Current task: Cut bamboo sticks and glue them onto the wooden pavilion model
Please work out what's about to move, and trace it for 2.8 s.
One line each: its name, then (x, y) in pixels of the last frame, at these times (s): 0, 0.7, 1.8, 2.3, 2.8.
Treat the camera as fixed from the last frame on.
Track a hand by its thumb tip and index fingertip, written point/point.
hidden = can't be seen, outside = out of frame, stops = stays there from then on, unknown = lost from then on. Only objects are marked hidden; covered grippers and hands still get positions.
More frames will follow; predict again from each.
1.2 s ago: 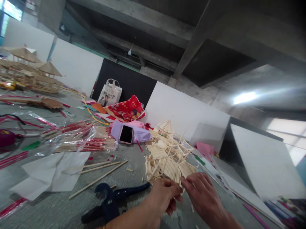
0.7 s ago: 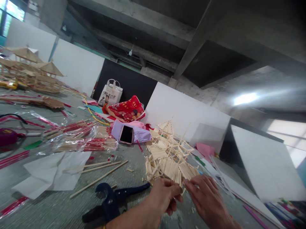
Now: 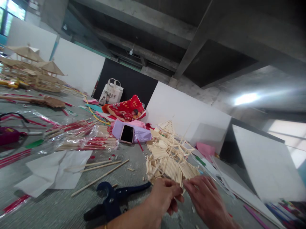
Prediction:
short bamboo stick: (183, 191) (183, 190) (186, 187) (191, 198) (174, 221)
left hand: (184, 187)/(183, 193) (184, 186)/(183, 194) (191, 194)/(187, 200) (190, 204)/(188, 208) (178, 220)/(173, 228)
right hand: (191, 189)/(183, 184) (189, 188)/(182, 183) (193, 192)/(187, 191) (196, 209)/(195, 215) (177, 216)/(168, 214)

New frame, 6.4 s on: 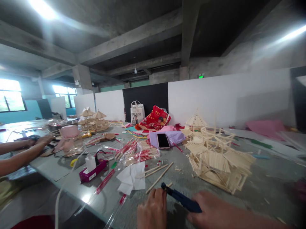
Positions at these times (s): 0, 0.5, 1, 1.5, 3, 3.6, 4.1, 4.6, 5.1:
dark blue cutting pliers: hidden (178, 189) (178, 190) (181, 188) hidden (177, 193) (175, 189) (173, 185) (166, 185)
short bamboo stick: hidden hidden hidden (158, 170) hidden hidden hidden (144, 174) (156, 175)
left hand: (160, 193)/(163, 196) (155, 188)/(160, 186) (153, 186)/(159, 180) (156, 175)/(160, 183) (163, 187)/(163, 200) (158, 186)/(161, 192) (153, 185)/(159, 184) (147, 176)/(149, 183) (158, 175)/(160, 176)

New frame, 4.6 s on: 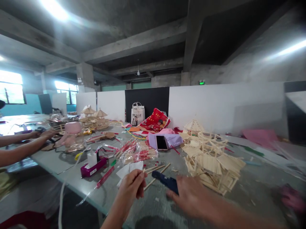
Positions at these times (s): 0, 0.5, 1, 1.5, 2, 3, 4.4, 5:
dark blue cutting pliers: (170, 183) (163, 184) (158, 184) stops
short bamboo stick: (144, 171) (155, 172) (193, 188) (231, 195) (219, 181) (213, 181) hidden hidden
left hand: (147, 173)/(148, 179) (157, 172)/(158, 174) (200, 191)/(197, 201) (240, 197)/(234, 202) (226, 181)/(225, 190) (225, 189)/(226, 195) (226, 203)/(231, 205) (228, 205)/(232, 206)
right hand: (170, 192)/(177, 192) (160, 191)/(163, 179) (200, 188)/(198, 195) (245, 215)/(236, 188) (233, 183)/(227, 171) (225, 173)/(219, 164) stops

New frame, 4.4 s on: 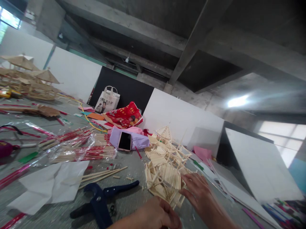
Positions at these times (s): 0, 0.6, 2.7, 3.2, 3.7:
pink hot glue gun: hidden hidden (221, 213) (246, 212) (219, 201)
short bamboo stick: hidden hidden (175, 214) (172, 209) (169, 200)
left hand: (178, 227)/(181, 228) outside (185, 211)/(175, 213) (180, 207)/(172, 206) (177, 202)/(169, 200)
right hand: (182, 189)/(179, 178) (181, 190)/(179, 177) (227, 225)/(228, 228) (242, 219)/(232, 228) (215, 213)/outside

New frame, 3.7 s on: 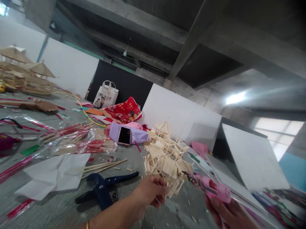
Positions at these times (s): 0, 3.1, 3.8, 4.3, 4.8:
pink hot glue gun: (212, 187) (216, 205) (210, 207) (204, 210) (204, 210)
short bamboo stick: (167, 188) (170, 191) (179, 190) (175, 188) (175, 188)
left hand: (174, 189)/(166, 187) (175, 196)/(169, 192) (178, 195)/(177, 200) (178, 196)/(175, 199) (179, 197)/(174, 200)
right hand: (208, 197)/(210, 214) (216, 204)/(215, 201) (180, 198)/(176, 181) (179, 179)/(177, 173) (179, 180)/(177, 168)

